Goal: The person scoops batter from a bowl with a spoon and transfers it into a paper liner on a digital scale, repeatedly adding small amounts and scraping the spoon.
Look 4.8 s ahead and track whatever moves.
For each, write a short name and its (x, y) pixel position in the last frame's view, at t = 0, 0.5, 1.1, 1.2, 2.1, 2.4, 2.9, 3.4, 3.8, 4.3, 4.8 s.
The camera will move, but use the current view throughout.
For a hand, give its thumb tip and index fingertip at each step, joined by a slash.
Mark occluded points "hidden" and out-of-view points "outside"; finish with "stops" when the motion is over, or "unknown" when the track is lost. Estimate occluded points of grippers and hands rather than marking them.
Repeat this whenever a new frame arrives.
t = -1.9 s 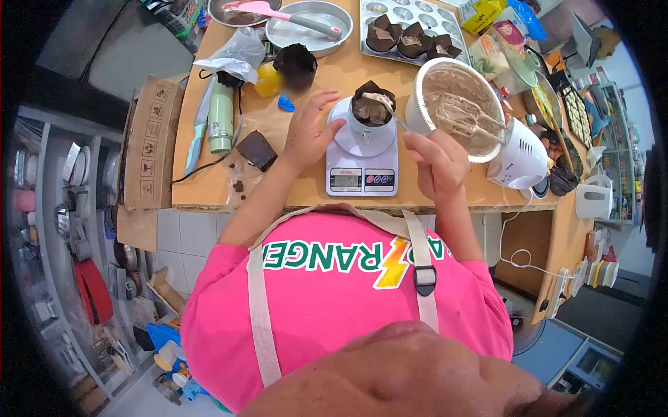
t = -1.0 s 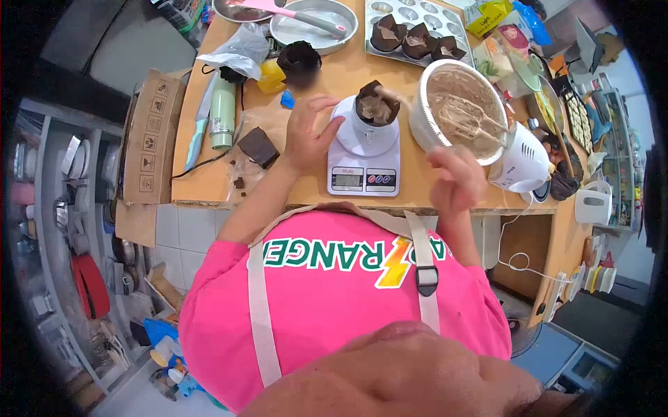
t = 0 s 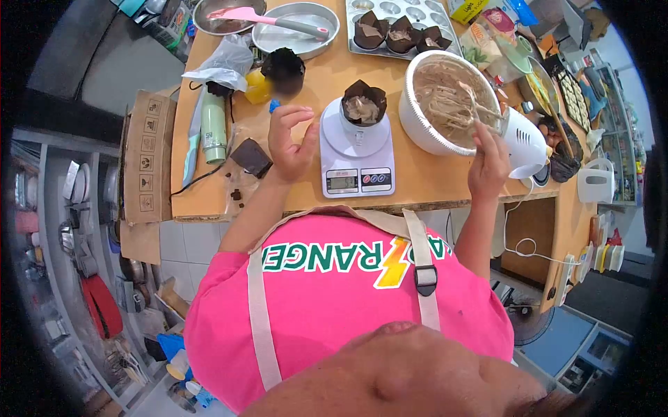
metal spoon: (475, 109) (473, 123) (505, 80) (499, 74) (492, 65) (495, 60) (392, 113) (389, 116) (386, 119) (384, 116) (419, 109)
right hand: (480, 135)/(481, 117) (474, 162)/(473, 144) (533, 62)/(525, 63) (521, 50)/(516, 56) (525, 43)/(514, 48) (547, 52)/(531, 49) (421, 139)/(419, 127) (411, 145)/(411, 135) (407, 146)/(407, 134) (416, 135)/(414, 126) (459, 149)/(455, 134)

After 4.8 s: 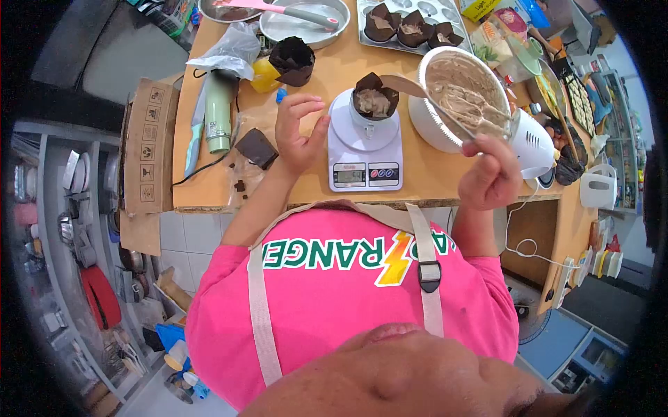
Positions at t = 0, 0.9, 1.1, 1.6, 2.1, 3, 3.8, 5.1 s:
metal spoon: (436, 106) (438, 105) (430, 105) (412, 104) (404, 103) (488, 98) (485, 105) (505, 135)
right hand: (475, 150)/(471, 134) (501, 140)/(487, 121) (484, 135)/(472, 122) (442, 128)/(444, 119) (420, 128)/(425, 114) (532, 138)/(525, 121) (520, 104)/(511, 101) (528, 169)/(531, 154)

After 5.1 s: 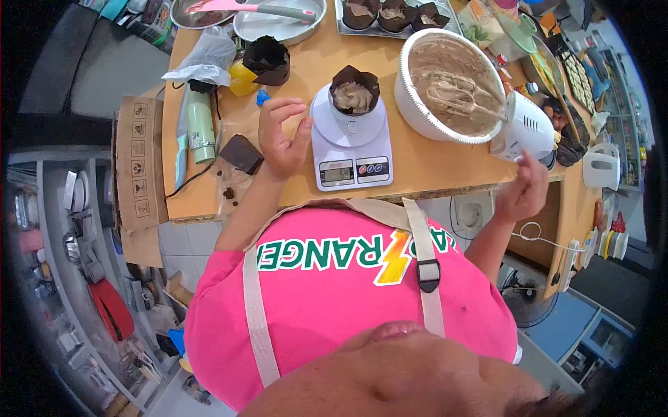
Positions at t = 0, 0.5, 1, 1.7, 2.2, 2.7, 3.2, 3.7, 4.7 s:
metal spoon: (499, 123) (477, 80) (482, 93) (499, 77) (495, 82) (478, 83) (482, 49) (464, 47) (402, 86)
right hand: (526, 160)/(528, 143) (501, 95)/(500, 92) (495, 95)/(498, 96) (520, 56)/(521, 62) (510, 73)/(511, 78) (491, 71)/(493, 77) (520, 32)/(509, 36) (480, 30)/(476, 36) (452, 114)/(455, 102)

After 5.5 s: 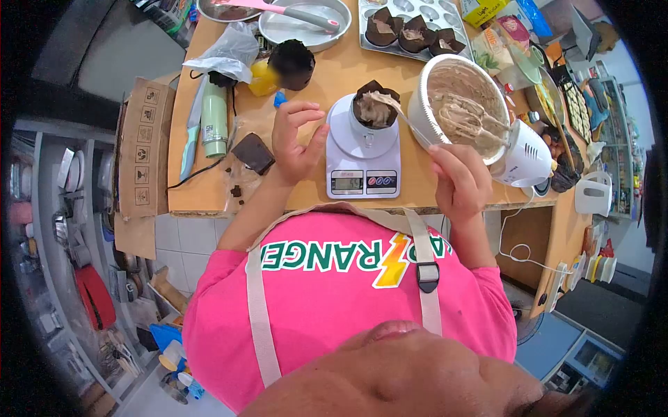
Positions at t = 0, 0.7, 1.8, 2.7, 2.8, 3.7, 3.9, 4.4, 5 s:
metal spoon: (407, 121) (406, 124) (442, 112) (400, 128) (403, 125) (438, 113) (440, 114) (415, 121) (400, 127)
right hand: (425, 155)/(431, 142) (428, 159)/(430, 143) (497, 139)/(491, 126) (428, 160)/(424, 149) (426, 162)/(420, 150) (479, 158)/(479, 147) (483, 160)/(482, 148) (448, 154)/(451, 145) (425, 163)/(420, 148)

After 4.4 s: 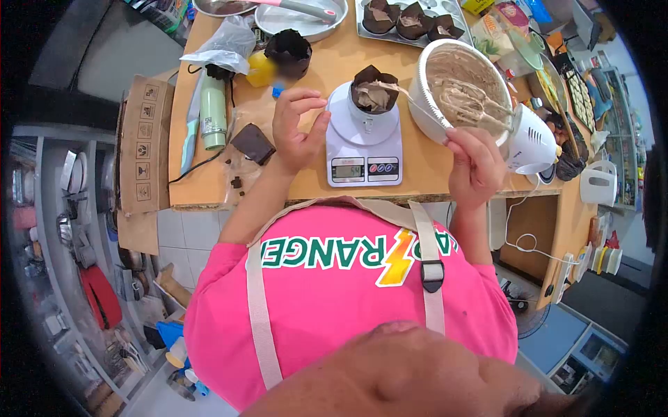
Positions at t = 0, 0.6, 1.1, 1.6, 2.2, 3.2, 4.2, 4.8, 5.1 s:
metal spoon: (413, 102) (398, 109) (434, 97) (493, 118) (482, 107) (401, 108) (435, 93) (460, 90) (492, 116)
right hand: (449, 135)/(451, 126) (425, 145)/(419, 129) (478, 145)/(480, 134) (522, 126)/(517, 120) (519, 110)/(510, 108) (428, 141)/(425, 128) (480, 136)/(482, 125) (517, 119)/(504, 105) (540, 141)/(530, 131)

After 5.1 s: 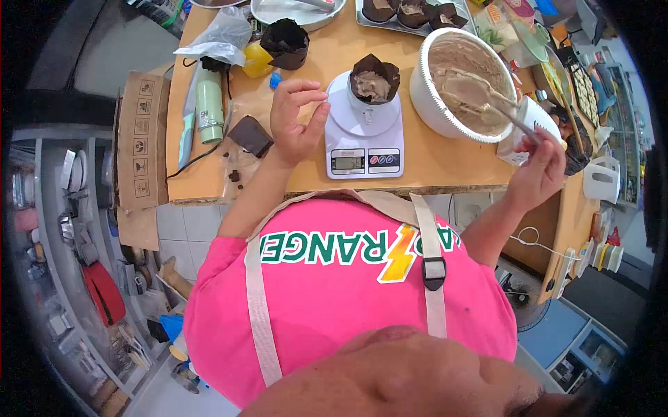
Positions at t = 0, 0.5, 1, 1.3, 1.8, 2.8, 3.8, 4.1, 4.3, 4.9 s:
metal spoon: (497, 108) (495, 122) (456, 90) (404, 89) (410, 83) (471, 68) (418, 87) (440, 79) (456, 75) (432, 89)
right hand: (547, 136)/(536, 126) (510, 137)/(510, 131) (507, 124)/(503, 113) (435, 120)/(436, 105) (445, 73)/(438, 67) (541, 95)/(524, 85) (461, 88)/(455, 85) (494, 87)/(483, 80) (520, 94)/(506, 85) (487, 101)/(477, 91)

